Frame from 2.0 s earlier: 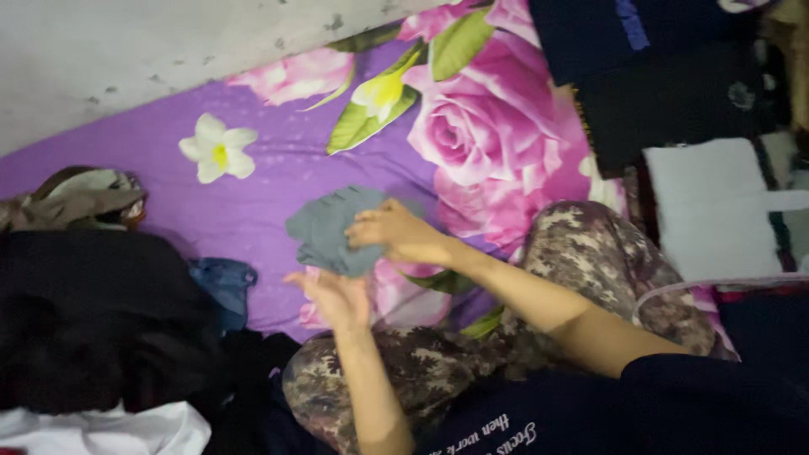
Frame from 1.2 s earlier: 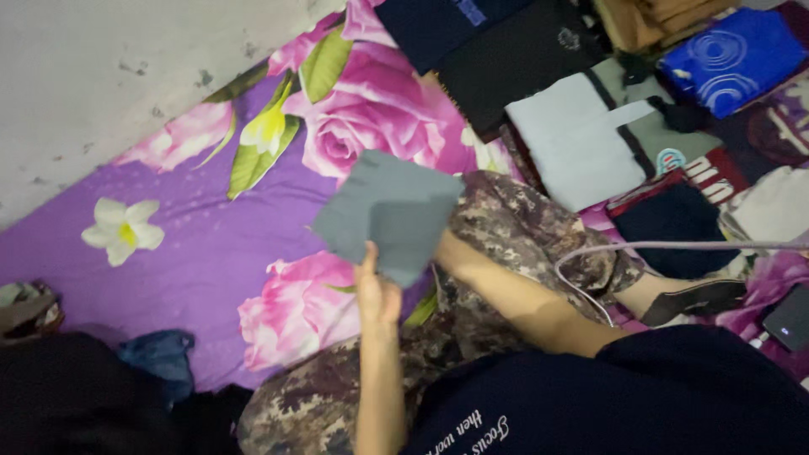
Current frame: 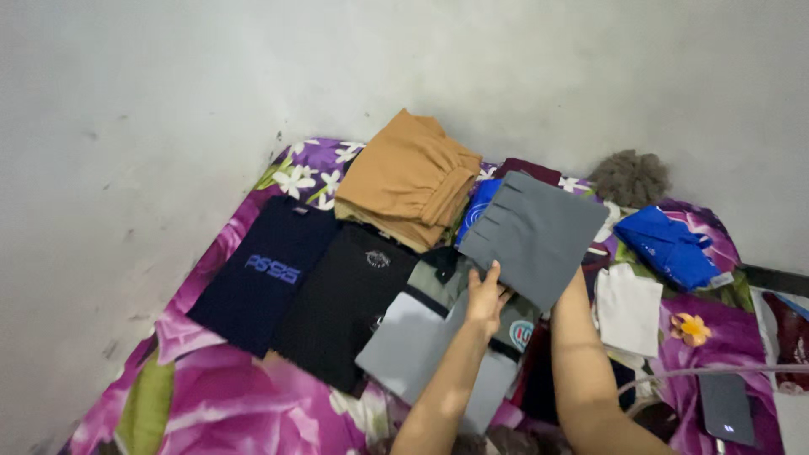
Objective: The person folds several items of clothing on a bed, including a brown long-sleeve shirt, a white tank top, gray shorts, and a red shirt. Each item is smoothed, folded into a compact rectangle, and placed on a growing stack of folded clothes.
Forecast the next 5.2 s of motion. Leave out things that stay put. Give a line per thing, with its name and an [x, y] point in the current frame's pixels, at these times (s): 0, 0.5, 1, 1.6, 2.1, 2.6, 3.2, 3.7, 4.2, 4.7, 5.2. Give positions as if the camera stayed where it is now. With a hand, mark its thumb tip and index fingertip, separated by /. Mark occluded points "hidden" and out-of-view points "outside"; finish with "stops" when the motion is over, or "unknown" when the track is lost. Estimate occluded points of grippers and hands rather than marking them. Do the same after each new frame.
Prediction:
gray shorts: [533, 236] [511, 190] [501, 212] [507, 258] hidden hidden hidden hidden hidden hidden hidden
left hand: [497, 265]/[484, 260] [482, 230]/[477, 227] [467, 256]/[483, 252] outside/[306, 452] outside unknown
right hand: [556, 207]/[542, 203] [552, 150]/[549, 150] [471, 220]/[481, 200] [313, 378]/[322, 357] outside outside unknown

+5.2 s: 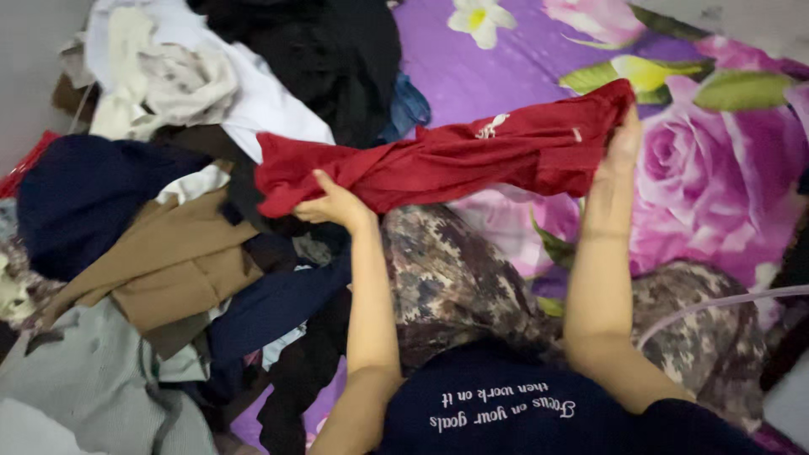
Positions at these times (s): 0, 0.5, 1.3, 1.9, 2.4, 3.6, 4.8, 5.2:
red shirt: [455, 158] [648, 193] [622, 171] [617, 167] [653, 161] [667, 196] [640, 238] [602, 205]
left hand: [319, 169]/[290, 195] [728, 176]/[730, 131] [523, 159]/[520, 133] [533, 178]/[513, 173] [610, 214]/[593, 181] [575, 157]/[587, 132] [666, 251]/[666, 243] [650, 220]/[654, 224]
right hand: [633, 96]/[609, 92] outside [787, 115]/[796, 105] [575, 208]/[583, 196] [610, 198]/[617, 199] [654, 203]/[654, 203] [627, 234]/[631, 228] [636, 228]/[637, 219]

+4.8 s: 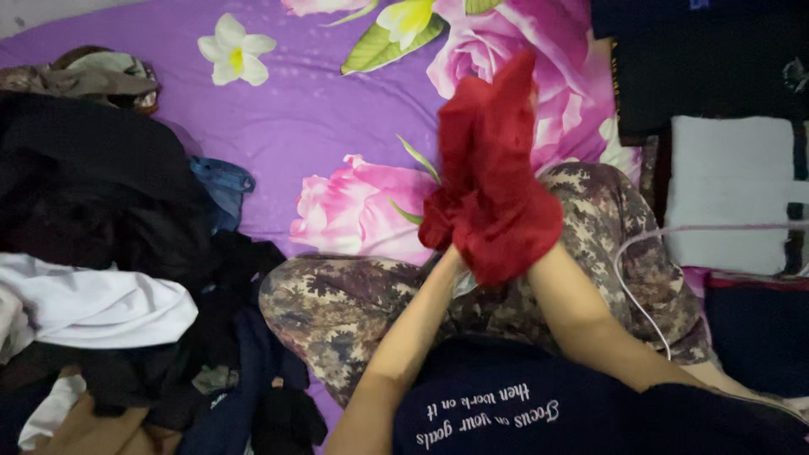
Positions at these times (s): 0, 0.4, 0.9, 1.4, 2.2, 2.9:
red shirt: [493, 177] [444, 175] [391, 189] [436, 205] [408, 164] [412, 188]
left hand: [507, 197]/[504, 187] [470, 193]/[478, 189] [331, 170]/[348, 160] [374, 159]/[385, 161] [278, 114]/[262, 118] [442, 147]/[446, 123]
right hand: [481, 182]/[481, 175] [481, 178]/[477, 168] [499, 113]/[508, 99] [491, 192]/[469, 207] [525, 107]/[517, 95] [449, 155]/[445, 106]

